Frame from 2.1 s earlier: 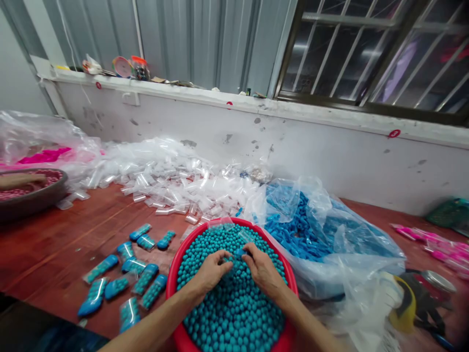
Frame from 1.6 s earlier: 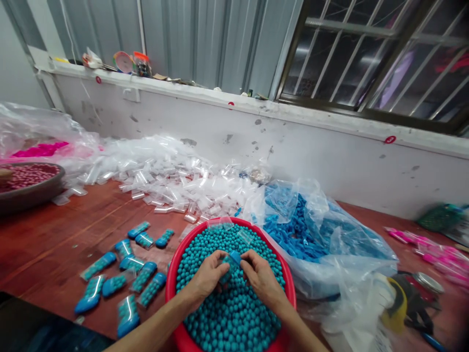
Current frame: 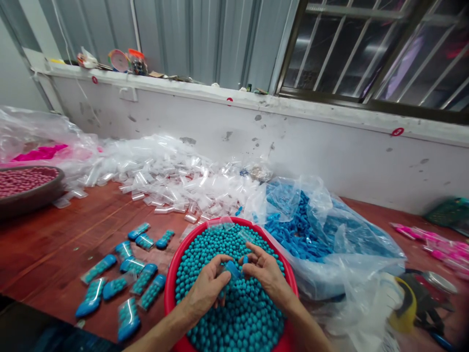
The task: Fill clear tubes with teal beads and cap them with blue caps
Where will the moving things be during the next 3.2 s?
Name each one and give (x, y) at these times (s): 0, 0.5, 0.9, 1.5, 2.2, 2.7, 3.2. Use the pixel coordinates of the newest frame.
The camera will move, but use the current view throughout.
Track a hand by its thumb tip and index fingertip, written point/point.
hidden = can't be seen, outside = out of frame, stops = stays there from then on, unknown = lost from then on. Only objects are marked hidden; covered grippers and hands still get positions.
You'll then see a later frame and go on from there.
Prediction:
left hand: (233, 270)/(234, 262) (237, 271)/(239, 262) (230, 272)/(234, 270) (180, 244)/(185, 231) (228, 233)/(230, 228) (249, 219)/(249, 215) (261, 217)/(262, 220)
right hand: (242, 266)/(239, 247) (223, 308)/(229, 260) (218, 313)/(223, 265) (247, 245)/(244, 237) (253, 265)/(247, 250) (263, 226)/(264, 218) (288, 234)/(282, 229)

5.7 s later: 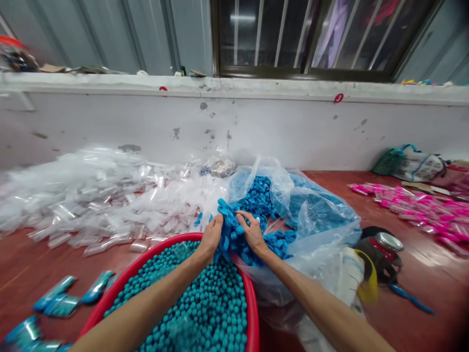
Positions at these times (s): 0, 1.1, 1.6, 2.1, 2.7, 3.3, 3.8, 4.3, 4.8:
clear bead tube: hidden (175, 345) (177, 344) (161, 350) outside outside outside outside outside
blue cap: hidden hidden hidden hidden hidden (180, 306) (159, 331) (157, 329) (163, 332)
bunch of blue caps: (232, 228) (176, 307) (173, 302) stops
left hand: (223, 214)/(229, 217) (144, 328)/(161, 311) outside/(184, 335) (182, 349)/outside (156, 334)/(161, 329) (160, 335)/(163, 334) (160, 344)/(167, 334) (155, 343)/(170, 307) (158, 346)/(172, 316)
right hand: (238, 215)/(234, 212) (210, 285)/(198, 278) (202, 309)/(191, 303) (203, 296)/(202, 301) (192, 301)/(190, 308) (197, 310)/(181, 295) (171, 329)/(169, 335) (162, 341)/outside (179, 333)/(175, 306)

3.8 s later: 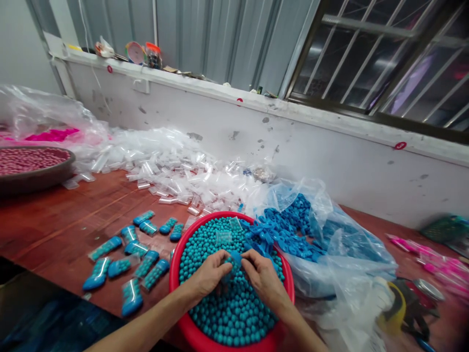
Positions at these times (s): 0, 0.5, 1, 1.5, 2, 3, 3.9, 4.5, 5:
clear bead tube: (228, 271) (226, 269) (231, 271) (232, 266) (233, 277) (220, 266) (154, 236) stops
blue cap: (234, 258) (231, 257) (235, 260) (234, 252) (233, 261) (219, 255) hidden hidden hidden
clear bead tube: (224, 238) (224, 238) (224, 238) (224, 238) (224, 238) hidden (235, 259) (230, 262) (226, 266)
blue cap: hidden hidden hidden hidden hidden hidden (252, 246) (238, 252) (245, 264)
left hand: (236, 265)/(234, 264) (232, 263)/(235, 251) (235, 266)/(239, 255) (236, 265)/(238, 243) (234, 265)/(239, 259) (223, 255)/(225, 254) (244, 262)/(243, 260) (239, 260)/(240, 254) (235, 258)/(235, 254)
right hand: (244, 259)/(239, 264) (238, 263)/(233, 271) (249, 264)/(242, 250) (225, 294)/(236, 245) (222, 288)/(230, 257) (218, 272)/(216, 255) (251, 249)/(247, 240) (243, 254)/(236, 249) (251, 262)/(243, 264)

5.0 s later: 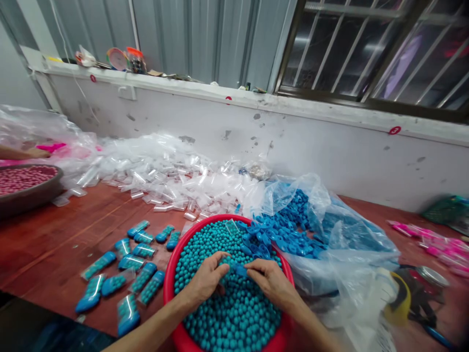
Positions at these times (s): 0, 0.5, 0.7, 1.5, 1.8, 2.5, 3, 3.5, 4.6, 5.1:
clear bead tube: (224, 272) (227, 272) (227, 272) (227, 275) (228, 279) (229, 280) (229, 280) (230, 282) (229, 281) (227, 276)
blue cap: (241, 270) (231, 259) (233, 259) (232, 263) (233, 268) (233, 269) (232, 267) (234, 269) (228, 264) (229, 263)
left hand: (231, 265)/(232, 259) (235, 266)/(234, 253) (235, 265)/(233, 251) (234, 268)/(234, 254) (236, 275)/(239, 261) (235, 276)/(238, 267) (234, 273)/(235, 263) (235, 276)/(238, 263) (233, 272)/(237, 255) (232, 268)/(235, 258)
right hand: (247, 267)/(240, 270) (240, 260)/(233, 263) (240, 260)/(232, 263) (239, 268)/(234, 265) (239, 274)/(237, 280) (239, 275)/(239, 283) (243, 268)/(238, 256) (238, 274)/(227, 257) (221, 296)/(228, 257) (220, 293)/(228, 249)

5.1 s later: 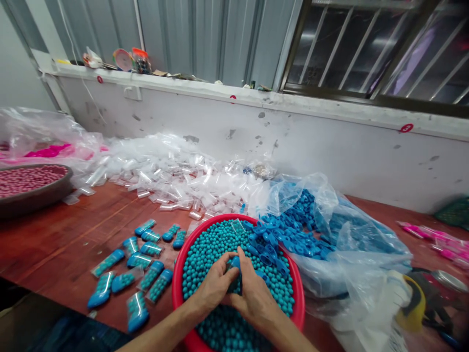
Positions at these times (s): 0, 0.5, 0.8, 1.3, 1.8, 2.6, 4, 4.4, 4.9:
clear bead tube: (235, 276) (199, 270) hidden hidden hidden hidden hidden hidden hidden
blue cap: (236, 262) (205, 263) hidden hidden hidden hidden hidden hidden hidden
clear bead tube: (238, 227) (238, 227) (237, 225) (235, 230) (228, 268) (238, 269) (217, 267) (222, 275) (225, 278)
capped tube of teal beads: (137, 311) (137, 311) (137, 311) (134, 303) (115, 298) stops
capped tube of teal beads: (151, 276) (151, 276) (151, 275) (151, 274) (124, 270) stops
left hand: (240, 268)/(242, 257) (203, 267)/(209, 253) (157, 257)/(161, 245) (179, 285)/(190, 268) (183, 245)/(190, 237) (234, 266)/(236, 270) (223, 257)/(222, 254) (233, 267)/(230, 268) (234, 270)/(233, 257)
right hand: (228, 292)/(236, 248) (224, 280)/(225, 246) (238, 227)/(234, 217) (237, 232)/(234, 233) (232, 276)/(219, 266) (234, 267)/(232, 275) (234, 271)/(234, 268) (239, 274)/(224, 263) (241, 268)/(230, 264)

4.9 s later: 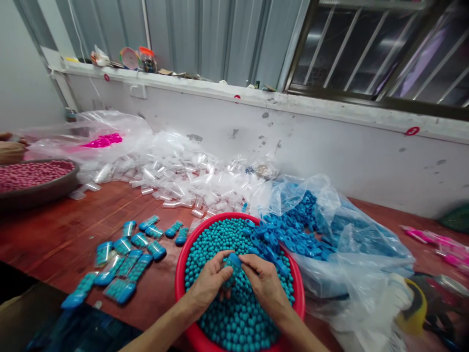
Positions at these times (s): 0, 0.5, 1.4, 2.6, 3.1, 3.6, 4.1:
clear bead tube: (228, 274) (226, 273) (234, 278) (149, 233) hidden hidden hidden
left hand: (236, 267)/(236, 254) (233, 264)/(233, 256) (240, 267)/(242, 261) (177, 236)/(181, 234) (189, 224)/(192, 220) (195, 229)/(197, 224) (200, 223)/(200, 215)
right hand: (243, 265)/(232, 261) (241, 264)/(239, 253) (226, 294)/(234, 256) (231, 292)/(223, 278) (251, 234)/(248, 219) (248, 233)/(247, 234) (219, 217)/(217, 218)

